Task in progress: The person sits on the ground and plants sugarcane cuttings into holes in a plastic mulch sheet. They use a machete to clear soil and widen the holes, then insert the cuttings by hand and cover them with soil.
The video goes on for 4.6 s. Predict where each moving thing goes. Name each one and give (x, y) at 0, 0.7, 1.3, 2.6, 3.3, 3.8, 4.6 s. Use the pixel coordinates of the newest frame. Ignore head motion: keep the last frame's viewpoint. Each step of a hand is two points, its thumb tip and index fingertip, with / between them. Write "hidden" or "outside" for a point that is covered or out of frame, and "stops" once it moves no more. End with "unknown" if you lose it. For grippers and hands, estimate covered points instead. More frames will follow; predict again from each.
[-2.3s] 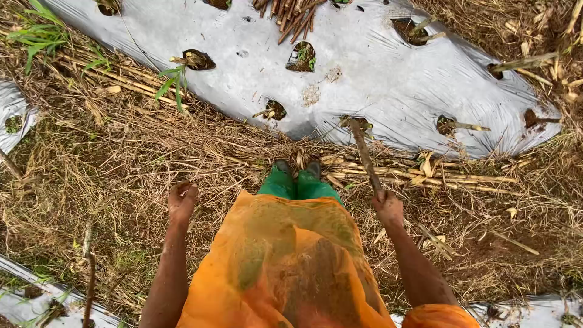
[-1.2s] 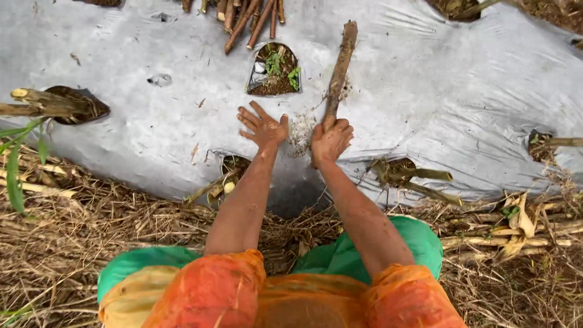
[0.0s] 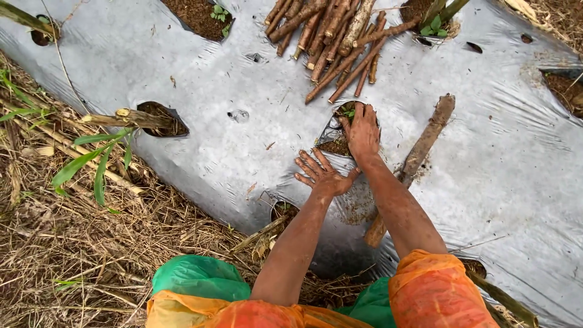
short dry cane stalk: (267, 236) (267, 236) (267, 236) (265, 255) (264, 244) (267, 256) (268, 244)
small green weed clump: (348, 113) (340, 113) (360, 144) hidden hidden hidden hidden
left hand: (359, 166)/(314, 147) (359, 167)/(314, 149) (324, 157)/(314, 145) (265, 256)/(269, 227) (269, 240)/(270, 226) (264, 240)/(266, 223) (260, 234)/(263, 218)
right hand: (342, 117)/(357, 106) (343, 119)/(351, 108) (360, 122)/(360, 122) (272, 253)/(274, 226) (275, 242)/(272, 226) (273, 254)/(273, 238) (276, 243)/(274, 231)

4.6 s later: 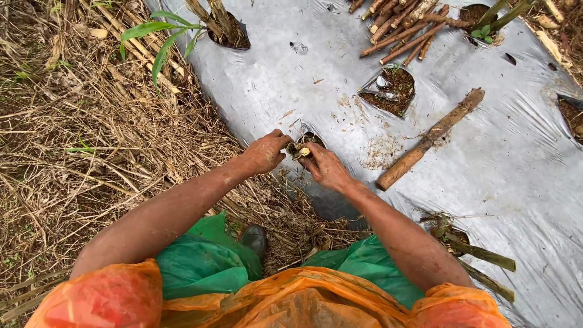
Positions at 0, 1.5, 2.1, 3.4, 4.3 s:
left hand: (283, 155)/(290, 143) (298, 163)/(295, 143) (292, 158)/(295, 143) (306, 163)/(293, 143) (299, 155)/(297, 146)
right hand: (301, 159)/(301, 150) (316, 161)/(303, 152) (318, 159)/(305, 149) (303, 173)/(303, 150) (296, 161)/(294, 153)

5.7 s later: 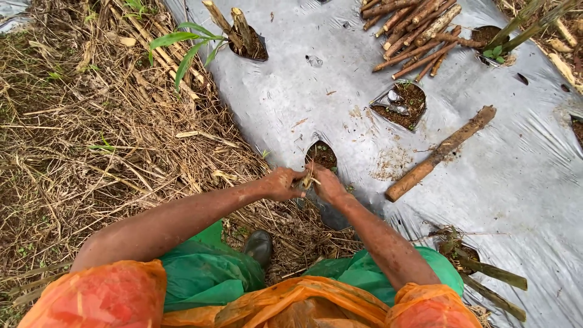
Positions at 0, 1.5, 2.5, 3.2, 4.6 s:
short dry cane stalk: (305, 180) (306, 161) (306, 160) (275, 157) (333, 159)
left hand: (306, 193)/(307, 172) (314, 163)/(309, 159) (314, 159)/(305, 154) (299, 154)/(276, 164) (333, 165)/(326, 148)
right hand: (315, 182)/(305, 172) (315, 172)/(312, 163) (320, 176)/(318, 165) (300, 175)/(300, 167) (318, 171)/(317, 159)

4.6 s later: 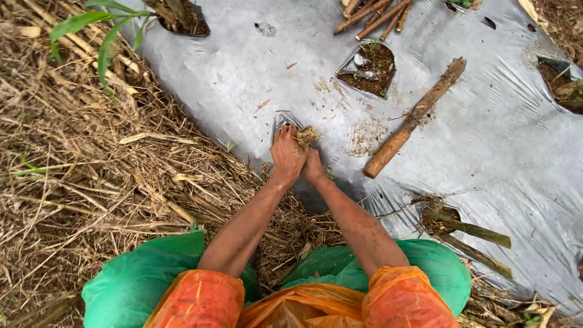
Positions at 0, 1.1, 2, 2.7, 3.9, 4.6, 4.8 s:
wooden-handled machete: (415, 117) (415, 117) (385, 133) (358, 179) (335, 145) (345, 130) (346, 136)
short dry cane stalk: (305, 138) (299, 139) (247, 155) (250, 150) (250, 153) (273, 155) (269, 151)
left hand: (306, 144)/(296, 127) (307, 140)/(295, 140) (259, 144)/(249, 156) (289, 162)/(288, 163) (257, 151)/(245, 146) (285, 142)/(279, 146) (279, 137)/(280, 150)
right hand: (291, 153)/(288, 140) (351, 133)/(352, 126) (412, 191)/(409, 161) (389, 212)/(377, 180) (341, 114)/(351, 115) (368, 100)/(374, 105) (369, 108)/(368, 116)

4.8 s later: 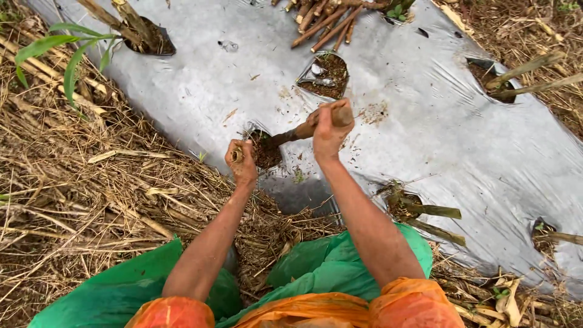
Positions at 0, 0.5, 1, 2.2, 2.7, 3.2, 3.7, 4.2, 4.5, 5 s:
wooden-handled machete: (305, 129) (291, 176) (275, 193) (309, 167) (292, 152) (290, 147) (272, 173) (296, 159) (303, 164) (300, 163)
short dry cane stalk: (239, 154) (230, 161) (222, 154) (233, 115) (223, 156) (248, 183) (250, 186) (226, 153) (247, 116) (256, 118)
left hand: (247, 140)/(249, 152) (230, 143)/(238, 156) (224, 135)/(234, 147) (244, 104)/(224, 94) (226, 141)/(231, 149) (257, 166)/(260, 175) (256, 168)/(261, 178) (225, 133)/(221, 140) (257, 106)/(261, 111) (268, 109)/(262, 112)
right hand: (323, 103)/(322, 110) (281, 173)/(285, 171) (257, 198)/(262, 195) (291, 165)/(294, 161) (291, 140)/(293, 139) (290, 136)/(298, 132) (261, 172)/(264, 170) (300, 147)/(307, 148) (306, 165)/(317, 165) (308, 161)/(316, 162)

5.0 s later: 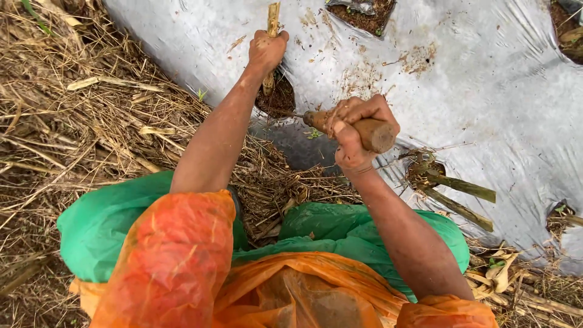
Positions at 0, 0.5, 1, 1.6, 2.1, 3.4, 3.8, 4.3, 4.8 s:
wooden-handled machete: (332, 123) (320, 147) (333, 121) (339, 111) (344, 119) (340, 110) (349, 97) (355, 118) (359, 136)
short dry cane stalk: (271, 47) (268, 60) (246, 73) (221, 86) (223, 89) (250, 85) (250, 78) (258, 80) (265, 79)
left hand: (286, 37)/(278, 41) (285, 57)/(281, 62) (265, 66)/(265, 77) (219, 62)/(224, 81) (209, 67)/(224, 84) (267, 65)/(266, 87) (265, 67)/(256, 81) (274, 68)/(262, 80) (285, 71)/(265, 81)
right hand: (341, 120)/(349, 121) (301, 146)/(314, 146) (353, 97)/(366, 108) (359, 79)/(373, 86) (384, 88)/(379, 106) (360, 93)/(371, 98) (380, 68)/(393, 72) (375, 131)/(399, 121) (375, 155)/(392, 146)

